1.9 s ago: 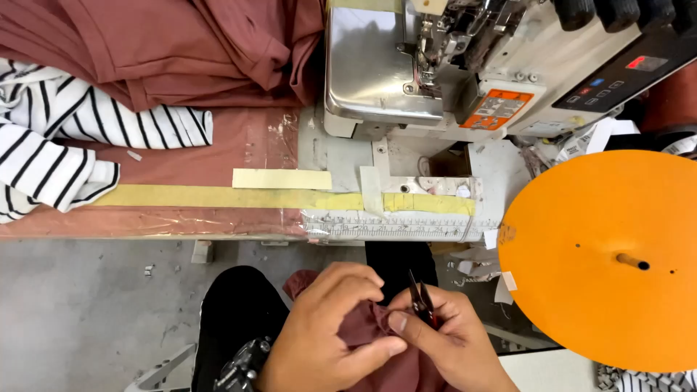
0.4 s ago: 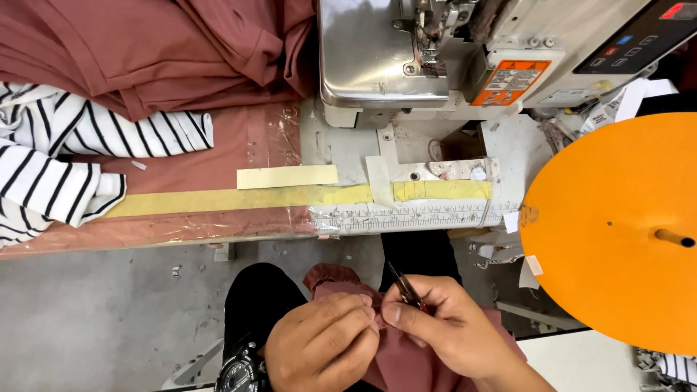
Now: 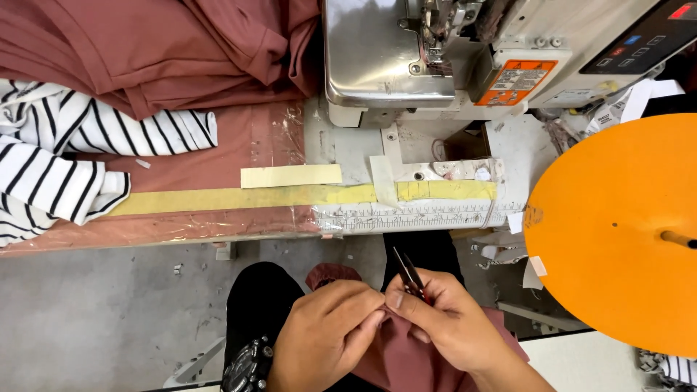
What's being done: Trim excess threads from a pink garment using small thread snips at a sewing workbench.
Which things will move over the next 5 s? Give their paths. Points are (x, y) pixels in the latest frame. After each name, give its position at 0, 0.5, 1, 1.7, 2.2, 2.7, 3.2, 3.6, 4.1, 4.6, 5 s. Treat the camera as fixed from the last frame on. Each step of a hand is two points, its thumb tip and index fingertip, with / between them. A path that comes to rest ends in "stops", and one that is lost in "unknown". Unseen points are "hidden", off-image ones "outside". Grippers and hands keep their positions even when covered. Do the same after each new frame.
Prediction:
pink garment: (408, 357) (409, 345) (409, 340) (407, 335) (397, 333) (387, 338) (385, 338) (384, 340) stops
small black thread snips: (412, 280) (441, 291) (442, 281) (441, 271) (431, 273) (400, 298) (399, 296) (396, 297) (394, 298) (393, 296) (390, 293)
left hand: (379, 316)/(380, 301) (359, 313)/(362, 306) (356, 301)/(361, 299) (364, 303)/(368, 292) (365, 292)/(372, 281) stops
right hand: (393, 301)/(396, 312) (418, 311)/(418, 311) (418, 294)/(414, 294) (419, 285)/(413, 284) (420, 287)/(421, 244) (402, 318)/(403, 276) (398, 316)/(400, 273) (396, 314)/(401, 276) stops

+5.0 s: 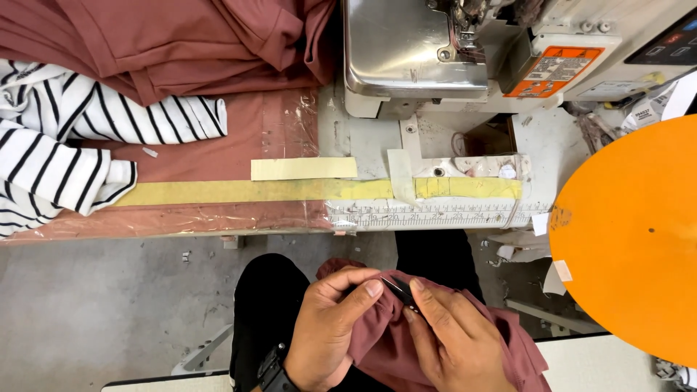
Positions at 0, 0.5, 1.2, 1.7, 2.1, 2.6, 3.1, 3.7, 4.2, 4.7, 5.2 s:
pink garment: (394, 345) (394, 347) (395, 344) (399, 343) (404, 357) (414, 358) (410, 359) (412, 377) (406, 371) (406, 333) (400, 372)
small black thread snips: (406, 296) (398, 290) (414, 294) (432, 289) (452, 298) (455, 296) (459, 300) (464, 322) (446, 341) (438, 391) (452, 360)
left hand: (375, 291)/(384, 280) (376, 291)/(386, 277) (357, 282)/(385, 272) (359, 290)/(385, 274) (384, 310)/(398, 280) (383, 318)/(396, 305) (383, 338)/(380, 325) (398, 339)/(391, 324) (389, 334)/(394, 326) (386, 335)/(385, 321) (385, 338)/(394, 323)
right hand: (413, 314)/(415, 281) (411, 308)/(407, 288) (414, 312)/(421, 278) (426, 308)/(436, 271) (413, 310)/(419, 273) (421, 314)/(422, 309) (430, 326)/(431, 324) (425, 354)/(437, 350) (408, 341)/(420, 335) (410, 340)/(417, 341) (400, 347)/(413, 335)

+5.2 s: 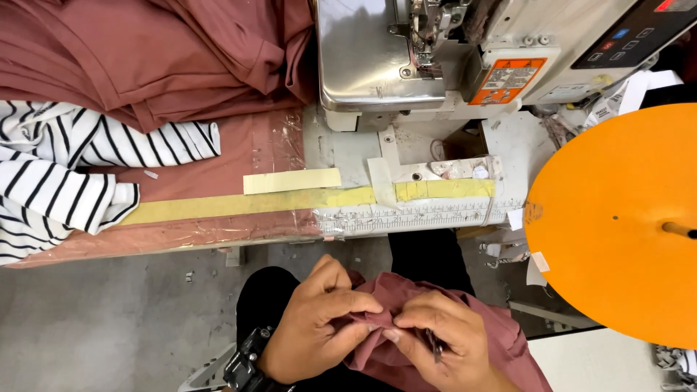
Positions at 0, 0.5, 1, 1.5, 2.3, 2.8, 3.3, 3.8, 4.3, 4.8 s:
small black thread snips: (435, 344) (430, 310) (404, 315) (401, 318) (401, 319) (401, 321) (400, 322) stops
left hand: (371, 326)/(377, 311) (376, 320)/(381, 314) (371, 311)/(377, 307) (370, 318)/(375, 312) (371, 322)/(376, 315) (371, 322)/(375, 317) (376, 332)/(378, 321) (373, 332)/(378, 325) (378, 337)/(380, 333) (379, 337)/(380, 333)
right hand: (387, 336)/(397, 323) (395, 327)/(396, 324) (404, 329)/(392, 312) (400, 332)/(392, 319) (400, 333)/(388, 322) (403, 335)/(391, 321) (402, 338)/(395, 321) stops

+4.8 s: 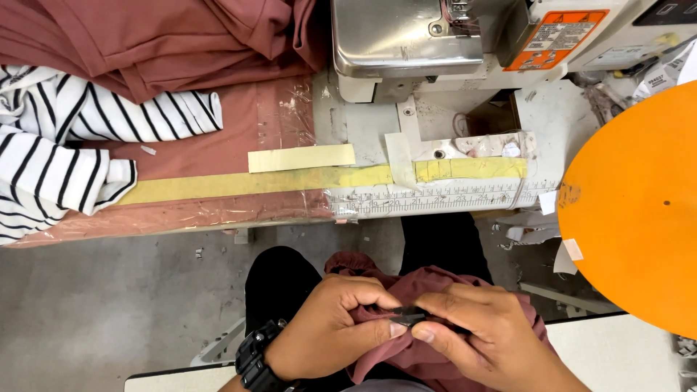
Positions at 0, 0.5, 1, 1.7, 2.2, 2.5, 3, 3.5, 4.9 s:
pink garment: (416, 357) (415, 357) (417, 360) (417, 352) (409, 344) (409, 344) (411, 350) stops
small black thread snips: (417, 316) (412, 317) (413, 318) (441, 314) (455, 319) (451, 317) (430, 319) stops
left hand: (398, 329)/(399, 324) (400, 332)/(401, 332) (397, 337)/(399, 335) (398, 333)/(401, 334) (384, 328)/(376, 307) (384, 317)/(388, 308) (391, 323)/(393, 315) (391, 324)/(393, 317) (393, 326)/(391, 321)
right hand: (419, 333)/(412, 310) (417, 327)/(416, 312) (415, 333)/(417, 304) (429, 336)/(423, 304) (422, 332)/(428, 322) (425, 336)/(425, 304) (425, 337)/(421, 313) stops

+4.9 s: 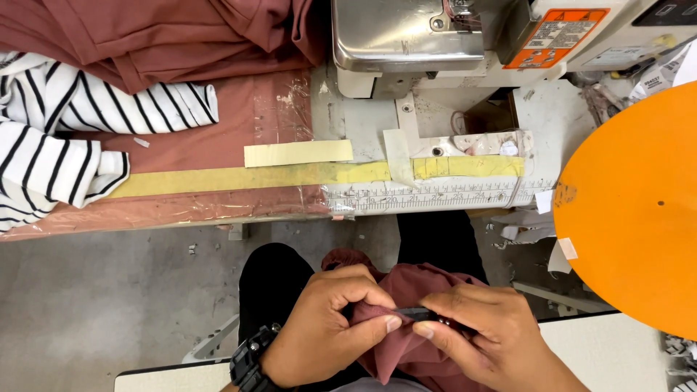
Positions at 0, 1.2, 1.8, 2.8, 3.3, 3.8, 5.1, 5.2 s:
right hand: (421, 330)/(419, 311) (419, 337)/(418, 311) (418, 343)/(418, 317) (420, 344)/(426, 319) (420, 345)/(421, 319) (422, 345)/(423, 321) (417, 336)/(424, 322) (418, 335)/(420, 322)

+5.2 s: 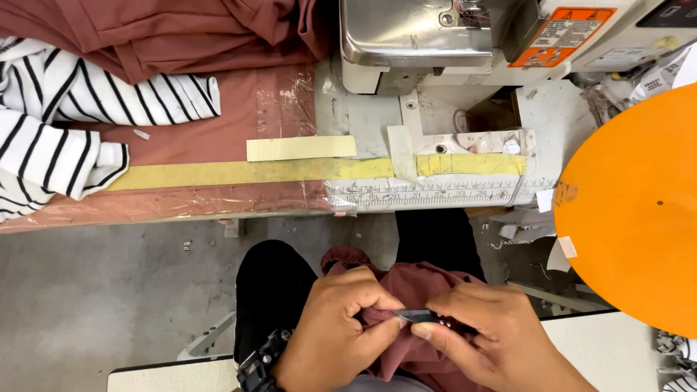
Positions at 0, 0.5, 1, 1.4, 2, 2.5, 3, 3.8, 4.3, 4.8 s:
pink garment: (412, 353) (412, 342) (416, 340) (407, 338) (405, 338) (407, 343) (408, 346) (406, 326) stops
small black thread snips: (431, 318) (440, 303) (435, 291) (430, 294) (435, 305) (422, 307) (420, 300) (433, 290) (423, 308) (423, 322)
left hand: (398, 325)/(397, 320) (385, 307)/(386, 299) (363, 287)/(367, 279) (361, 286)/(356, 258) (364, 310)/(366, 305) (378, 314)/(377, 316) (362, 295)/(362, 286) (376, 291)/(392, 284) (376, 300)/(387, 289) (373, 309)/(390, 295)
right hand: (423, 334)/(425, 321) (410, 312)/(399, 305) (406, 314)/(406, 298) (400, 307)/(405, 297) (399, 308)/(387, 294) (405, 315)/(396, 298) (386, 317)/(391, 297) (428, 313)/(428, 266) (421, 337)/(427, 288) (418, 347)/(426, 303)

